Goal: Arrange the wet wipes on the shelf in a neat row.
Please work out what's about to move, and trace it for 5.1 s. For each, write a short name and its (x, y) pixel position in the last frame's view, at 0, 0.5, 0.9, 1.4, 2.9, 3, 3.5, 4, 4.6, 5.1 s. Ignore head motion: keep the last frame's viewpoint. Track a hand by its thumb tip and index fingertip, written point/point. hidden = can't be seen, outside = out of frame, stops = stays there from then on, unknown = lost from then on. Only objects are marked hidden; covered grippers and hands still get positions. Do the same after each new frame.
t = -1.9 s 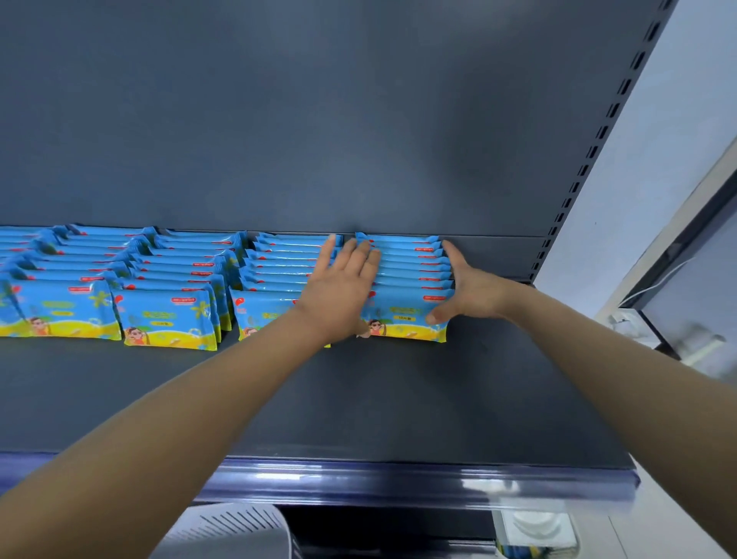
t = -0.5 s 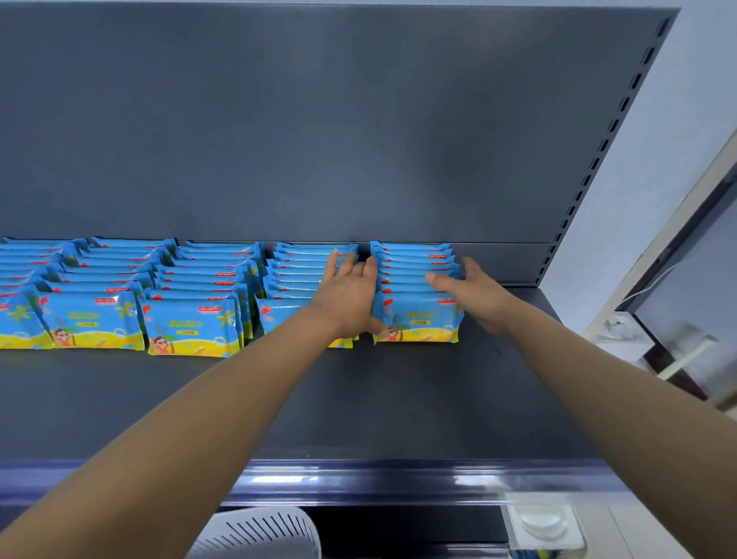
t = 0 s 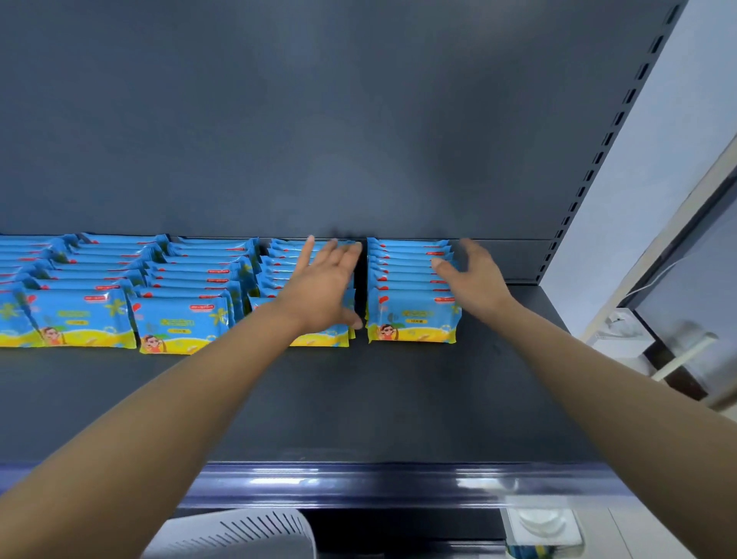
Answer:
left hand: (363, 321)/(357, 238) (279, 308)/(305, 256) (282, 333)/(282, 249) (287, 327)/(286, 252) (199, 339)/(194, 251) (189, 329)/(187, 258) (185, 325)/(188, 263) (187, 327)/(182, 261) (181, 328)/(190, 260) (181, 330)/(188, 259)
right hand: (435, 255)/(454, 241) (392, 319)/(393, 260) (362, 259)/(358, 254) (355, 254)/(350, 259) (289, 304)/(297, 255) (291, 324)/(291, 264) (249, 273)/(246, 257) (254, 261)/(236, 275) (231, 267)/(226, 268) (255, 253)/(236, 257)

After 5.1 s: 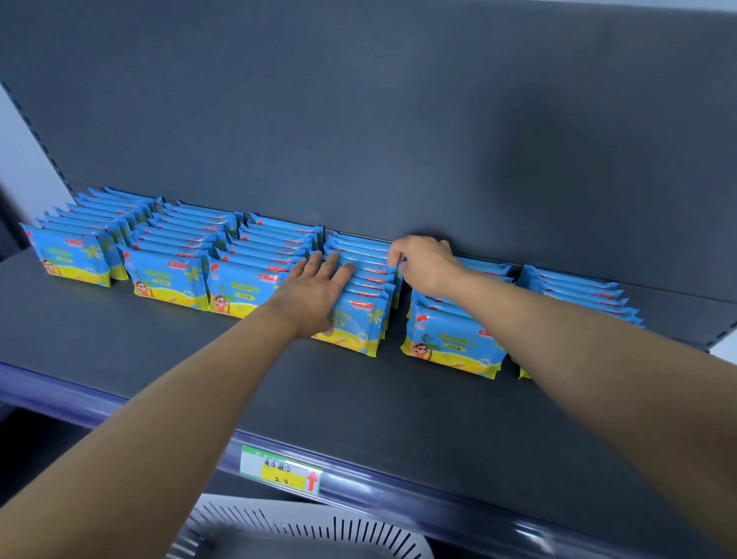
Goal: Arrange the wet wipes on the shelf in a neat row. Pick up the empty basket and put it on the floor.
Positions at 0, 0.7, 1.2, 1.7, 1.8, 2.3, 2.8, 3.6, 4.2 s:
gray slotted plastic basket: (299, 537) (299, 537) (299, 537) (299, 537) (299, 537) (299, 537) (299, 537) outside outside
left hand: (332, 324)/(351, 256) (333, 321)/(352, 255) (332, 321)/(352, 256) (334, 316)/(355, 255) (343, 316)/(360, 256) (347, 399)/(365, 352) (249, 539)/(267, 466) outside outside
right hand: (415, 262)/(393, 263) (423, 256)/(408, 262) (427, 255)/(411, 269) (434, 278)/(440, 272) (449, 294)/(455, 281) (434, 402)/(449, 369) (385, 558)/(405, 505) outside outside

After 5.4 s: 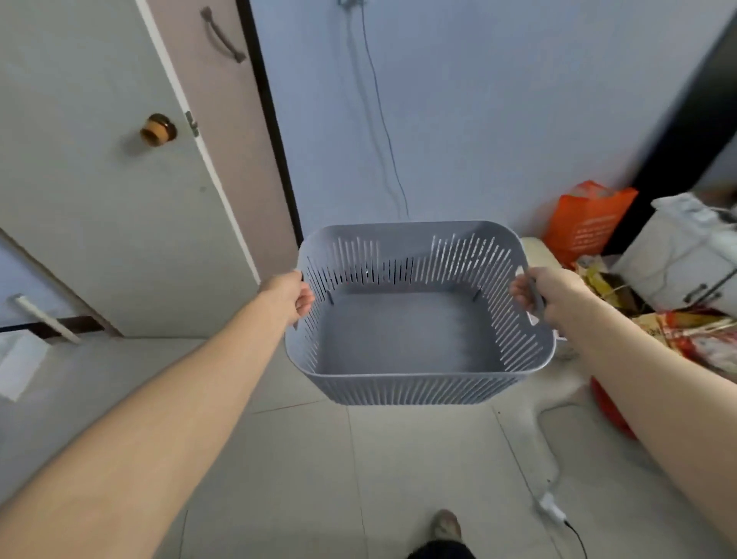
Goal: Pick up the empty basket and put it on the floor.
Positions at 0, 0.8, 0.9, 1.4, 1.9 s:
gray slotted plastic basket: (417, 316) (466, 226) (468, 223) (457, 224) (461, 246)
left hand: (298, 272)/(307, 282) (406, 166)/(413, 166) (412, 161)/(419, 162) (421, 168)/(430, 171) (425, 194)/(432, 196)
right hand: (526, 273)/(516, 280) (552, 162)/(544, 166) (551, 158)/(543, 162) (527, 162)/(521, 169) (517, 190)/(514, 196)

